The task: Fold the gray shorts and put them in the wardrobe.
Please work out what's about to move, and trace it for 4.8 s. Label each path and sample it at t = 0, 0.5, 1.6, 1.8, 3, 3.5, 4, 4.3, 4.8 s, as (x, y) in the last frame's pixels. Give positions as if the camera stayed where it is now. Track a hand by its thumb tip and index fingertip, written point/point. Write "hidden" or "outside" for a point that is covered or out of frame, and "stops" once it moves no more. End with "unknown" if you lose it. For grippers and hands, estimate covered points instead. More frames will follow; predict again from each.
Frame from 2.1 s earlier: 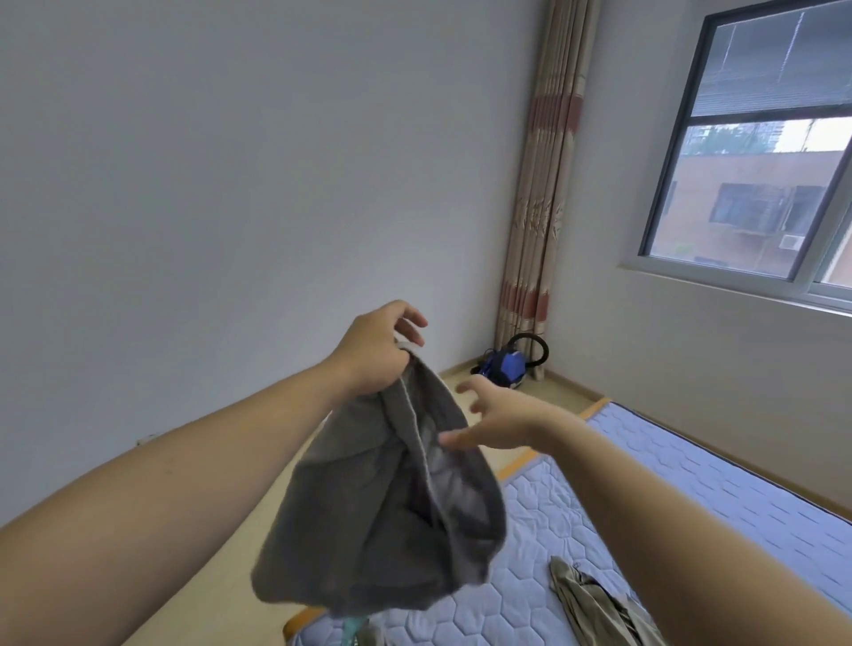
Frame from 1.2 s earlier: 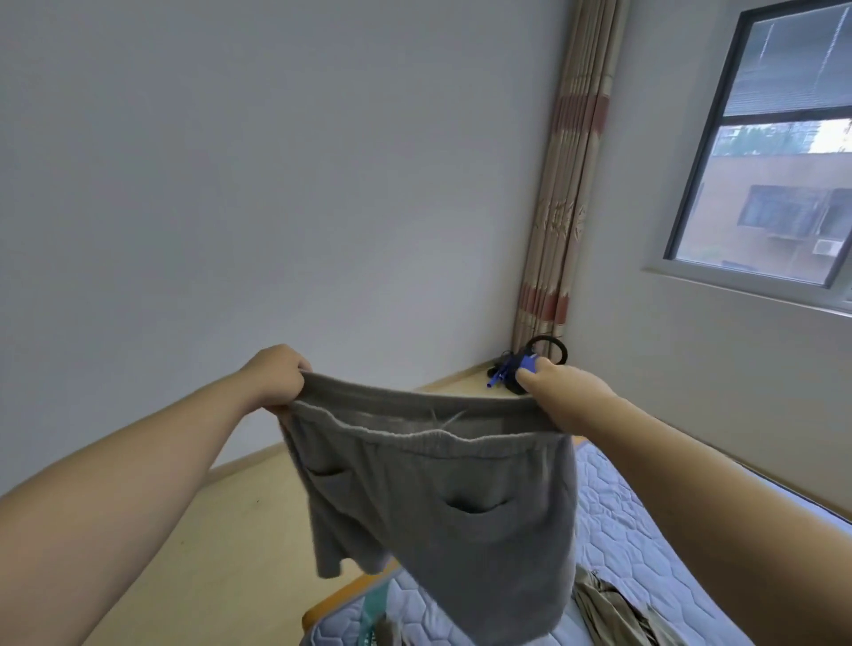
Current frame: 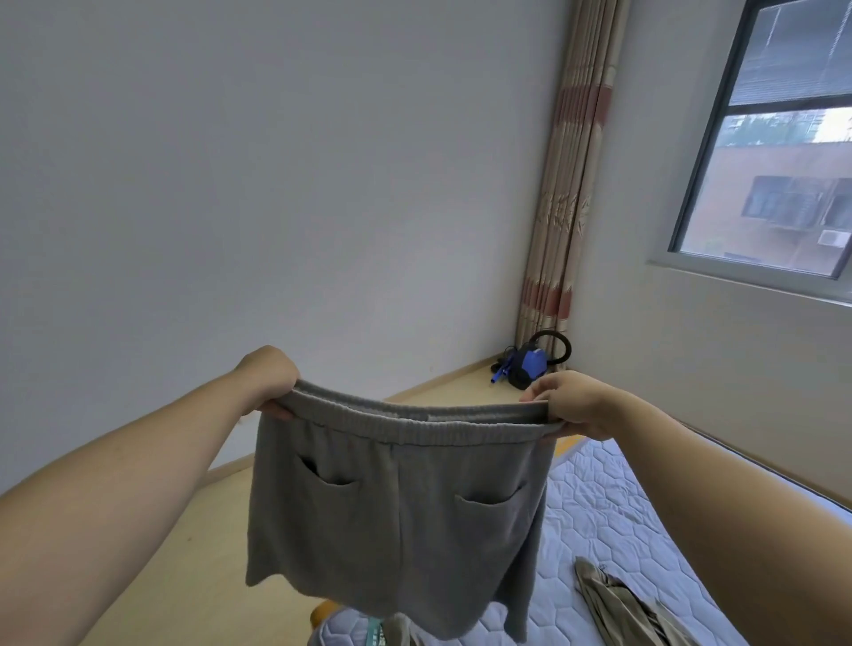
gray shorts: (402, 503) (398, 499) (418, 503) (416, 489) (431, 500) (426, 498) (421, 504) (399, 486) (484, 503)
left hand: (290, 406)/(296, 399) (302, 401)/(305, 401) (334, 384)/(335, 389) (332, 389)/(326, 394) (375, 378)/(374, 389) (443, 350)/(440, 359) (412, 410)/(443, 370) (420, 385)/(428, 370) (430, 395)/(432, 384)
right hand: (546, 413)/(524, 412) (528, 409)/(529, 414) (538, 388)/(546, 404) (517, 408)/(544, 408) (509, 382)/(504, 365) (473, 392)/(448, 390) (457, 392)/(461, 410) (492, 481)/(488, 456) (526, 439)/(529, 422)

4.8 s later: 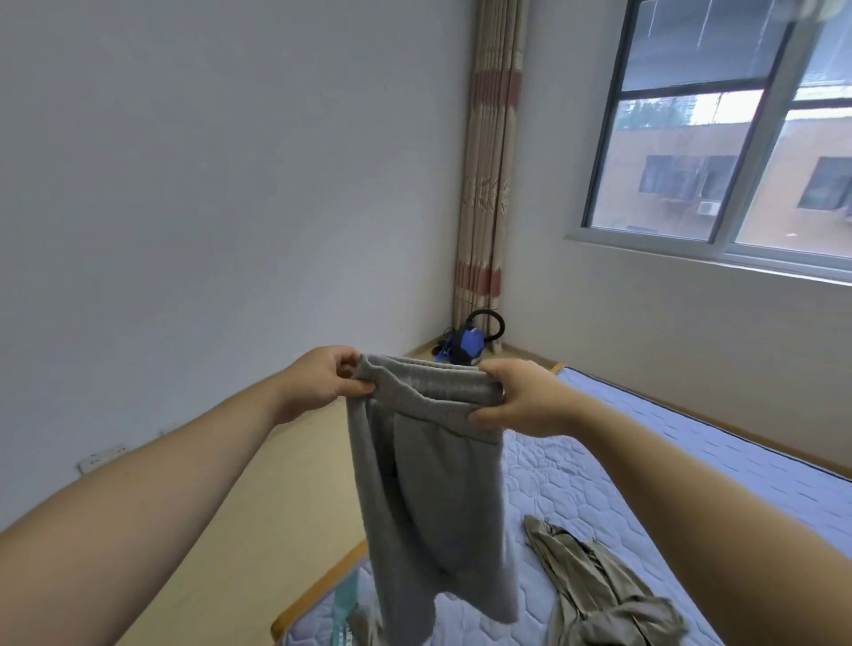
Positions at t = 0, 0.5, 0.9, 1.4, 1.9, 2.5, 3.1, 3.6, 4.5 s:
gray shorts: (437, 486) (575, 609) outside outside outside outside outside outside outside
left hand: (373, 388)/(374, 376) (533, 477)/(537, 460) outside outside outside outside outside outside outside
right hand: (470, 418)/(471, 402) (678, 554)/(695, 544) outside outside unknown

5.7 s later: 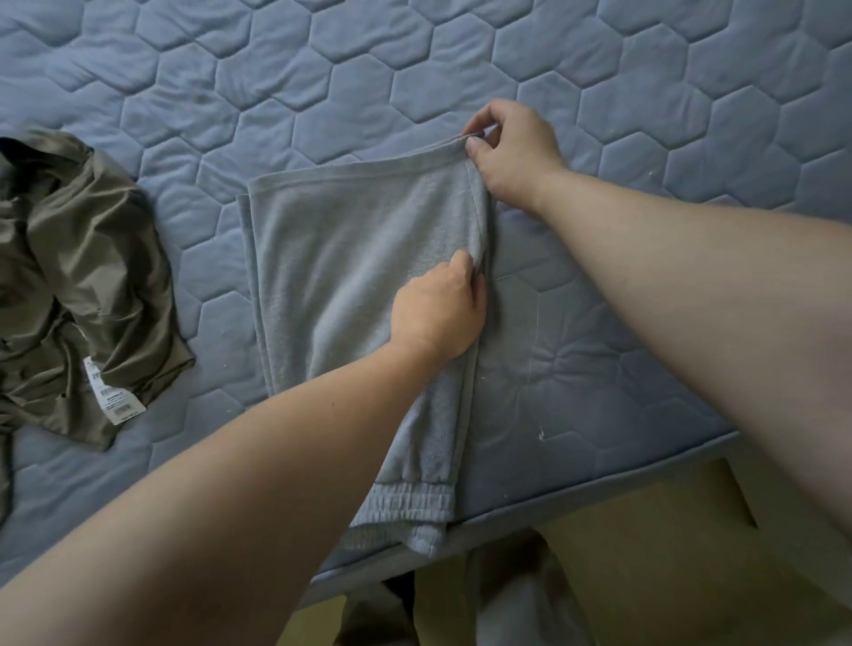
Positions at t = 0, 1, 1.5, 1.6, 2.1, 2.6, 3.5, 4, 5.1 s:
gray shorts: (373, 313) (380, 349) (377, 354) (378, 351) (378, 347) (378, 352) (353, 404) (369, 467) (380, 462)
left hand: (473, 271)/(457, 284) (260, 205)/(251, 193) (283, 193)/(262, 213) (275, 200)/(260, 213) (239, 206)/(222, 206) (282, 234)/(278, 204) (231, 422)/(219, 409) (258, 564)/(257, 549) (253, 403)/(266, 387)
right hand: (471, 138)/(468, 136) (451, 168)/(463, 157) (472, 175)/(457, 167) (472, 178)/(459, 171) (465, 174)/(479, 165) (433, 193)/(453, 174) (466, 406)/(473, 391) (483, 584)/(484, 564) (475, 391)/(467, 390)

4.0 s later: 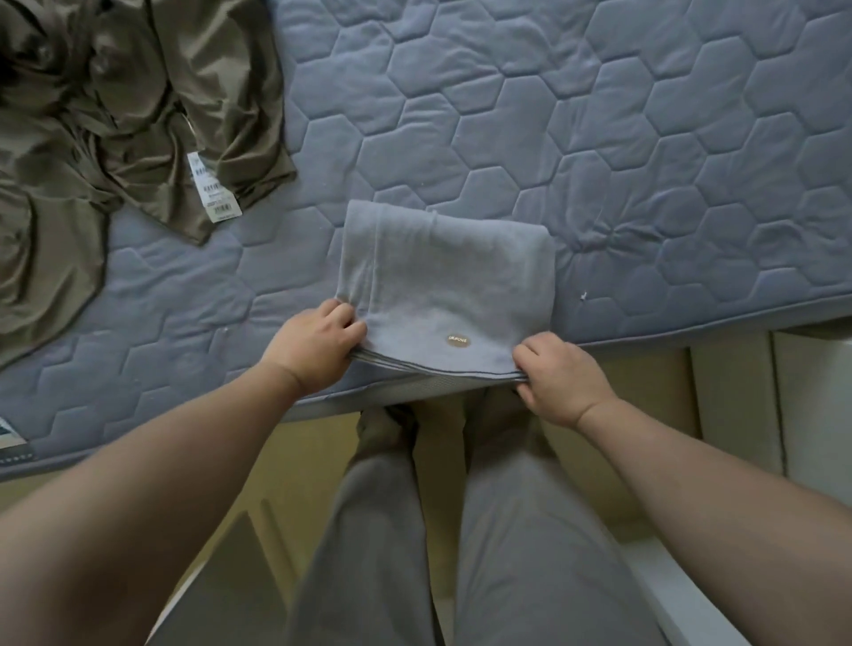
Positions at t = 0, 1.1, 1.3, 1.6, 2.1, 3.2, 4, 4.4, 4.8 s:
gray shorts: (447, 290) (447, 297) (448, 297) (448, 310) (474, 41) (452, 262) (459, 245) (463, 268) (495, 389)
left hand: (340, 354)/(343, 341) (345, 225)/(354, 217) (375, 230)/(392, 211) (408, 277)/(411, 250) (399, 76)/(395, 39) (406, 283)/(403, 253) (417, 228)/(431, 200) (418, 264)/(421, 244) (421, 394)/(454, 332)
right hand: (526, 390)/(530, 374) (542, 247)/(531, 249) (525, 247)/(509, 242) (486, 285)/(481, 259) (556, 53)/(546, 30) (516, 295)/(524, 292) (502, 223)/(487, 190) (506, 269)/(498, 250) (578, 407)/(566, 371)

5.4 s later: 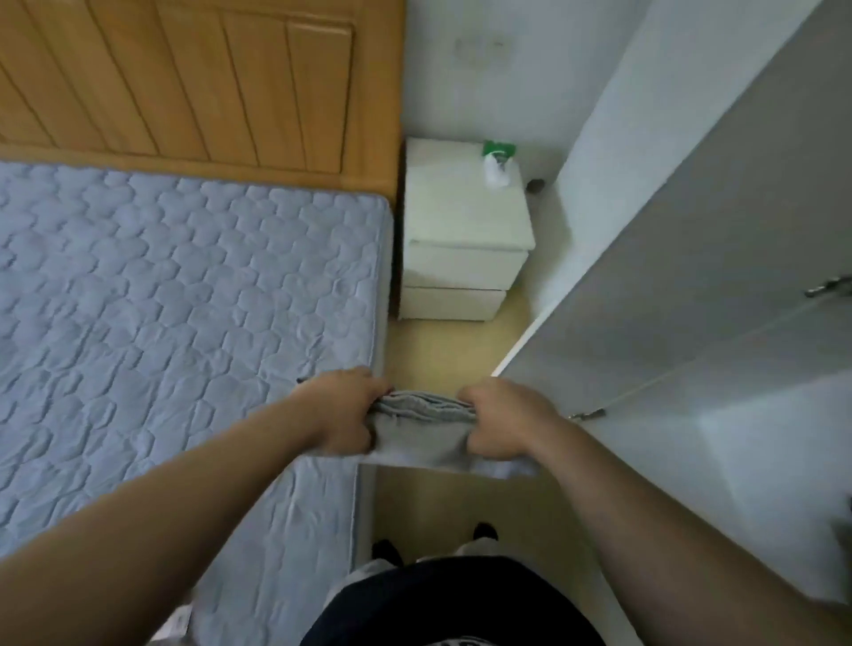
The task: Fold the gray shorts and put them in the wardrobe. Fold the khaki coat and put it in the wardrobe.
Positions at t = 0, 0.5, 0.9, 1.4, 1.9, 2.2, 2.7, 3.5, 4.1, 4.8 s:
gray shorts: (421, 433) outside hidden hidden hidden hidden hidden hidden hidden hidden
left hand: (373, 446)/(388, 405) (815, 440)/outside unknown
right hand: (474, 433)/(469, 421) outside unknown

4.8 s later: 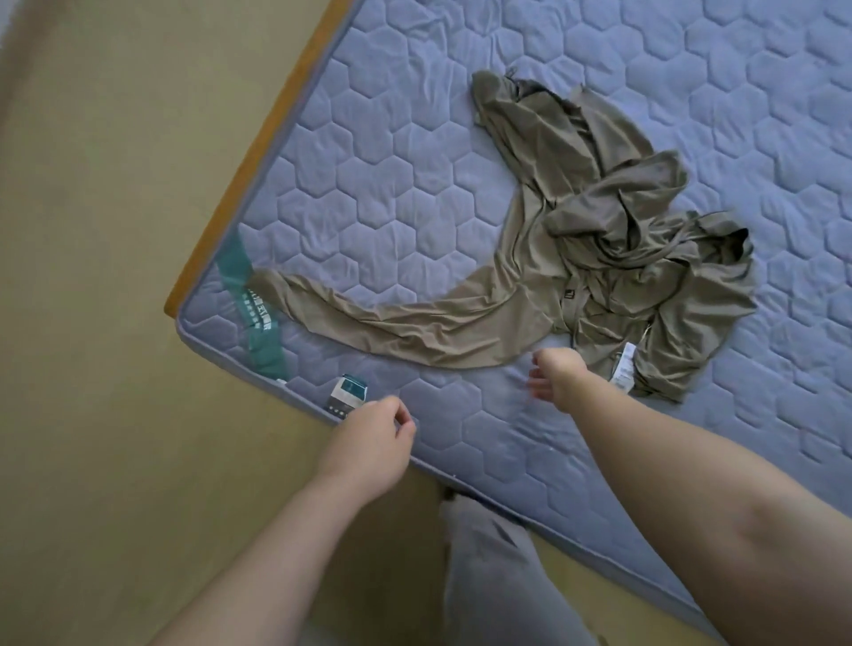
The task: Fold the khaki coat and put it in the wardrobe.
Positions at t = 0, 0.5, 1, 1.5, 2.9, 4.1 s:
khaki coat: (599, 246) (594, 250) (586, 247) (597, 153) outside (707, 300)
left hand: (408, 418)/(408, 427) (420, 382)/(421, 389) (434, 372)/(430, 378) outside unknown
right hand: (539, 365)/(531, 368) (568, 359)/(571, 364) (623, 279)/(627, 258) unknown

